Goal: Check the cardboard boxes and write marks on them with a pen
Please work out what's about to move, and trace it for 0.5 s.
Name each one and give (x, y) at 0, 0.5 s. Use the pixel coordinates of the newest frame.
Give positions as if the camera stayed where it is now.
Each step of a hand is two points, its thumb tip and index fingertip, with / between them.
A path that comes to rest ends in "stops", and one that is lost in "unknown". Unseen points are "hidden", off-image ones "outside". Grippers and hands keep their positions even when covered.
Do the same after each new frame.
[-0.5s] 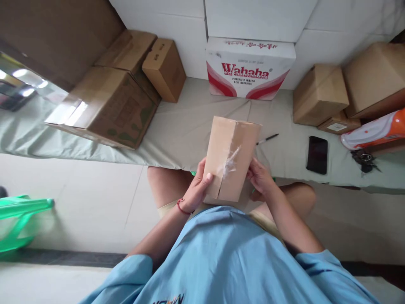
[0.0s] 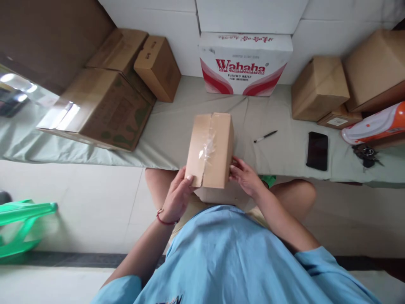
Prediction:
small taped cardboard box: (210, 150) (190, 133)
right hand: (228, 165)/(227, 158) (231, 175)/(228, 173)

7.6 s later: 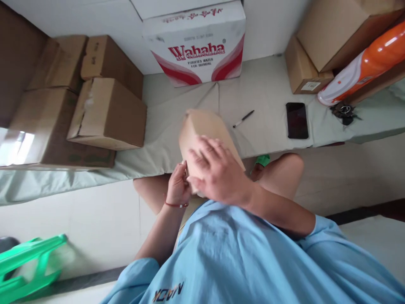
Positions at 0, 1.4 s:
small plain cardboard box: (208, 142) (199, 149)
black and white pen: (243, 119) (264, 97)
left hand: (190, 160)/(189, 165) (226, 160)/(223, 139)
right hand: (190, 174)/(185, 152) (256, 92)/(263, 103)

